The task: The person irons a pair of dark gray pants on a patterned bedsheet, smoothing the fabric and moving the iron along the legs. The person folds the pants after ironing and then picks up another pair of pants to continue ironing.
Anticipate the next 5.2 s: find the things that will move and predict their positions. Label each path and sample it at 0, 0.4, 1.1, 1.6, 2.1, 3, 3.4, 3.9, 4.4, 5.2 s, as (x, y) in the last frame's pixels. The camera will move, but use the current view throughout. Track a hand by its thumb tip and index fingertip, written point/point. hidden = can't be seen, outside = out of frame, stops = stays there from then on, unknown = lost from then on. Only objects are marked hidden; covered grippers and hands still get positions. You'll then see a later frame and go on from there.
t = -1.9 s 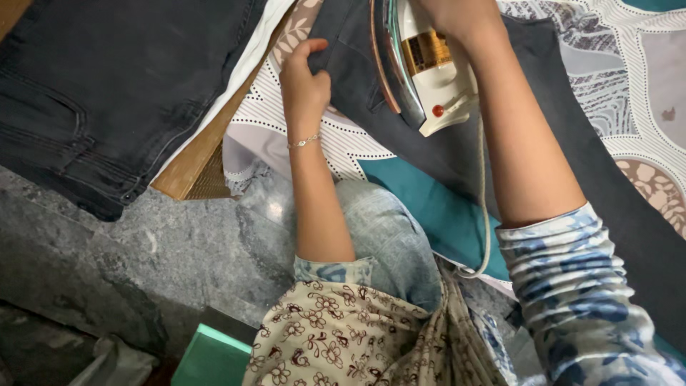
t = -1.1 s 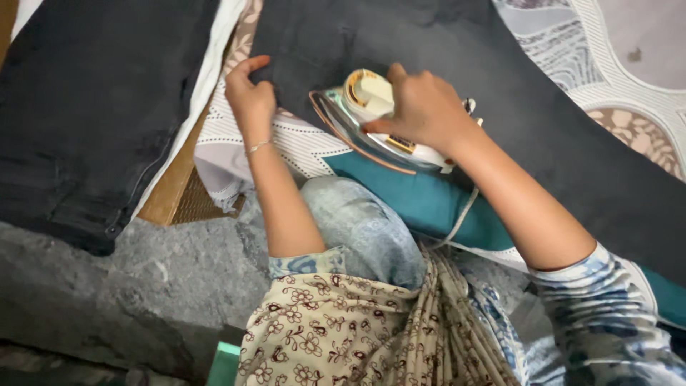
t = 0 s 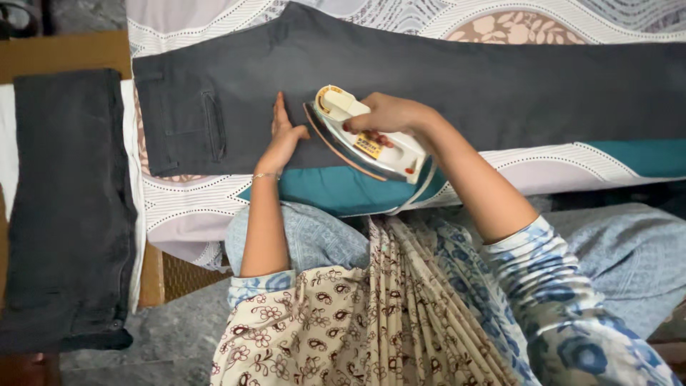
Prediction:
cream and chrome clothes iron: (368, 137) (483, 134) (683, 122) outside outside stops
dark gray pants: (413, 86) (413, 86) (413, 86) (413, 86) (413, 86) (413, 86) (413, 86) (413, 86) (413, 86) (393, 88)
left hand: (308, 134)/(279, 93) (327, 143)/(295, 101) (397, 147)/(388, 112) (458, 147)/(462, 118) (457, 143)/(459, 116) (428, 155)/(436, 135) (381, 142)/(395, 126) (373, 149)/(380, 134) (411, 170)/(398, 146) (351, 137)/(352, 119)
right hand: (348, 130)/(358, 137) (451, 120)/(453, 124) (663, 96)/(676, 100) unknown

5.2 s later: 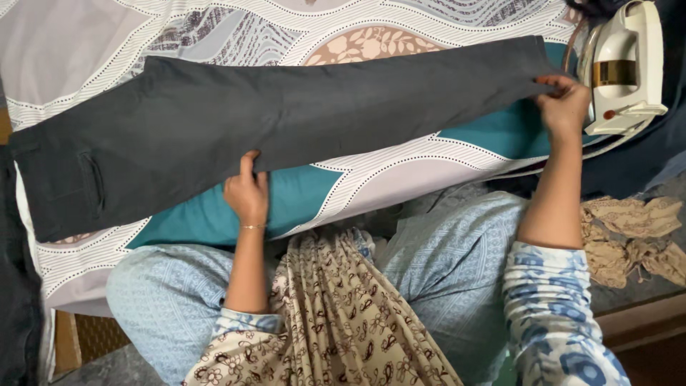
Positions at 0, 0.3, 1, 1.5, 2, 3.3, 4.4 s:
dark gray pants: (287, 116) (289, 111) (334, 169) (328, 118) (312, 78) (320, 80) (299, 82)
left hand: (260, 169)/(253, 153) (244, 170)/(239, 161) (176, 164)/(167, 155) (243, 73)/(229, 70) (241, 26)/(230, 14) (119, 172)/(93, 155) (96, 175)/(101, 182)
right hand: (539, 97)/(538, 80) (551, 75)/(551, 65) (615, 60)/(631, 49) (583, 38)/(592, 25) outside (238, 153)/(223, 144) (212, 136)/(210, 127)

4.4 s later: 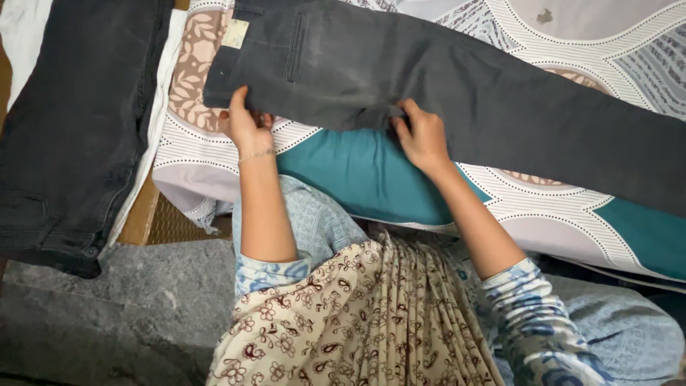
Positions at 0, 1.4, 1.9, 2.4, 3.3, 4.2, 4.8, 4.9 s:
dark gray pants: (466, 102) (475, 125) (434, 118) (446, 121) (453, 124) (444, 132) stops
left hand: (247, 90)/(236, 95) (228, 95)/(210, 81) (241, 104)/(212, 83) (238, 99)/(178, 67) (235, 101)/(218, 75) (287, 127)/(285, 113) (329, 179)/(330, 173) (331, 182)/(331, 176)
right hand: (395, 119)/(398, 110) (383, 64)/(387, 55) (299, 24)/(311, 13) unknown

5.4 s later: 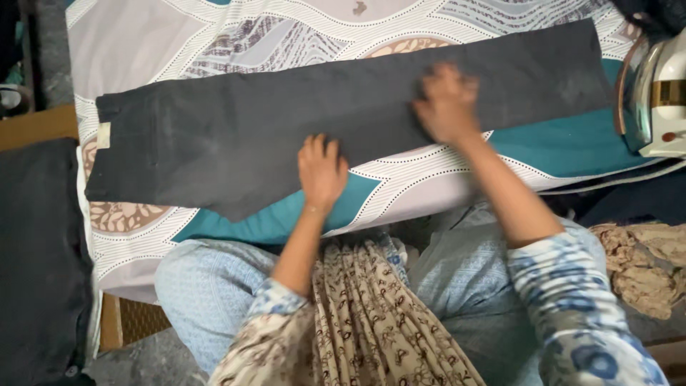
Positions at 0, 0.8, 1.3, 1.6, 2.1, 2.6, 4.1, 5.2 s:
cream and chrome clothes iron: (659, 94) (659, 94) (659, 94) (659, 94) (659, 94) (665, 97) (650, 156) (678, 194)
left hand: (340, 160)/(332, 144) (358, 150)/(353, 132) (356, 152)/(352, 133) (357, 150)/(355, 131) (355, 151)/(350, 134) (352, 152)/(349, 134) (529, 104)/(527, 104) (552, 119)/(590, 108)
right hand: (420, 109)/(426, 85) (550, 82)/(582, 60) (473, 75)/(489, 42) unknown

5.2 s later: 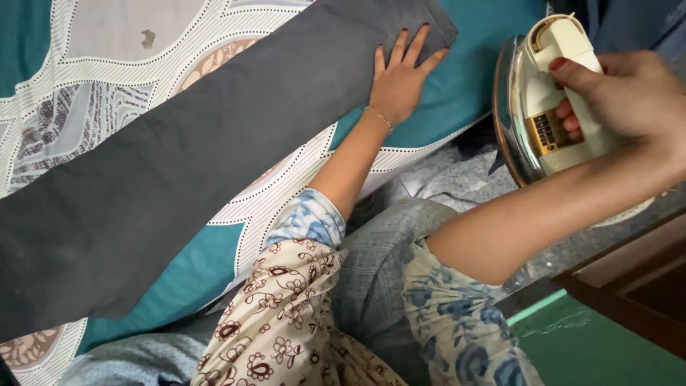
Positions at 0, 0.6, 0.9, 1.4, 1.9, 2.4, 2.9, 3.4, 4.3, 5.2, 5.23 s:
cream and chrome clothes iron: (555, 123) (482, 116) (399, 104) (399, 45) (378, 49) (413, 71) (461, 102) (335, 111) (320, 82) (328, 81) (328, 77)
left hand: (411, 77)/(443, 49) (292, 145)/(267, 119) (305, 158)/(284, 130) (304, 156)/(285, 129) (303, 156)/(285, 128) (301, 155)/(286, 129) (302, 155)/(293, 138) (301, 157)/(297, 140) (299, 157)/(295, 139) (303, 153)/(297, 131) (303, 153)/(297, 131)
right hand: (556, 65)/(558, 84) (474, 63)/(496, 72) (409, 68)/(423, 65) outside outside (430, 31)/(454, 24) (479, 71)/(493, 48) (363, 87)/(367, 55) (329, 29)/(360, 6) (339, 41)/outside (340, 36)/outside

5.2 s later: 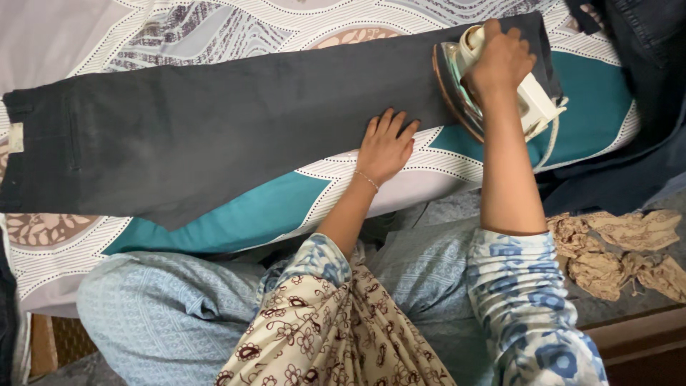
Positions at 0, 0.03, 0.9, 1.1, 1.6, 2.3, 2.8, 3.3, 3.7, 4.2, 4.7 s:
cream and chrome clothes iron: (493, 88) (494, 85) (524, 66) (526, 68) (530, 103) (542, 69) (543, 101) (535, 138) (473, 101) (463, 91) (530, 74)
left hand: (411, 141)/(415, 121) (412, 142)/(415, 121) (409, 153)/(422, 132) (410, 152)/(421, 129) (409, 153)/(416, 133) (405, 153)/(411, 133) (404, 156)/(412, 136) (404, 161)/(411, 139) (403, 156)/(409, 140) (400, 150)/(401, 135) (396, 145)/(398, 128)
right hand: (477, 69)/(489, 30) (479, 66)/(491, 28) (510, 44)/(550, 5) (518, 50)/outside (524, 83)/(582, 44) (533, 46)/(572, 10) (538, 72)/(609, 36) (520, 112)/(568, 85) (450, 90)/(475, 55) (437, 80)/(457, 49) (525, 45)/(569, 14)

